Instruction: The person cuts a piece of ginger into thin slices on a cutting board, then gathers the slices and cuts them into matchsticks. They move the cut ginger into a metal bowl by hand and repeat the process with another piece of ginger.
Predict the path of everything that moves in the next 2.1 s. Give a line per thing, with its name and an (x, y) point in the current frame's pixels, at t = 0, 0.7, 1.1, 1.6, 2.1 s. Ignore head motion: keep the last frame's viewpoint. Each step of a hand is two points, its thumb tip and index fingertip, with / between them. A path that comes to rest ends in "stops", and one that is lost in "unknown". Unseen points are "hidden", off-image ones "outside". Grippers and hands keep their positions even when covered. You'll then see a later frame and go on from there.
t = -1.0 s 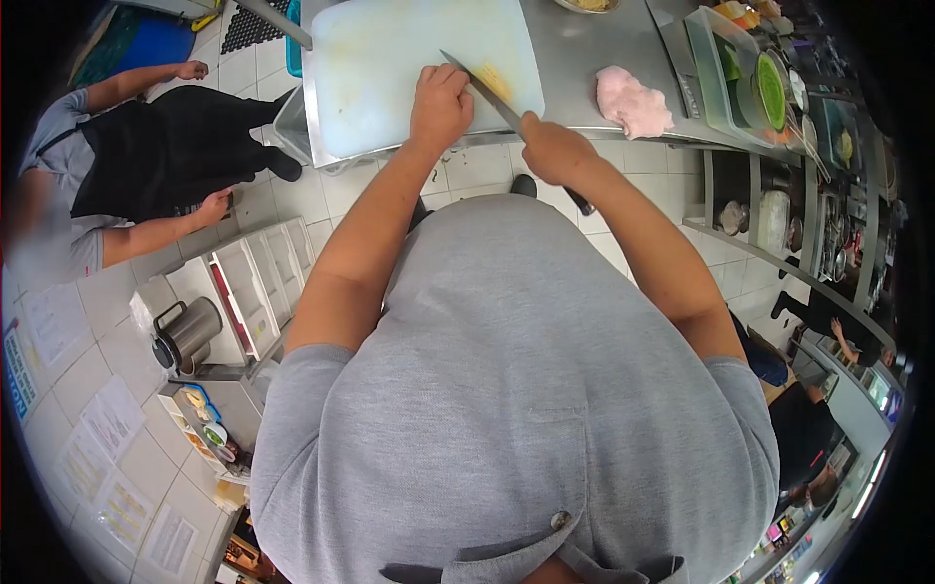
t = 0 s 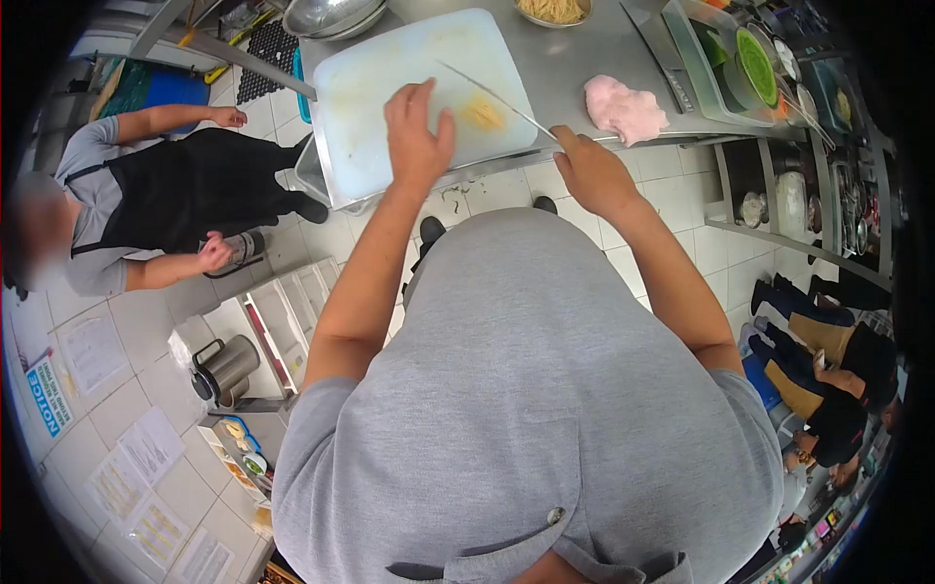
large kitchen knife with black handle: (529, 120) (568, 145) (545, 154) (537, 148) (522, 137)
left hand: (442, 113)/(431, 86) (485, 117)/(478, 87) (491, 126)/(475, 91) (497, 107)/(463, 84) (487, 93)/(461, 78)
right hand: (558, 156)/(558, 143) (616, 197)/(610, 167) (575, 198)/(573, 175) (559, 181)/(551, 180) (538, 159)/(539, 164)

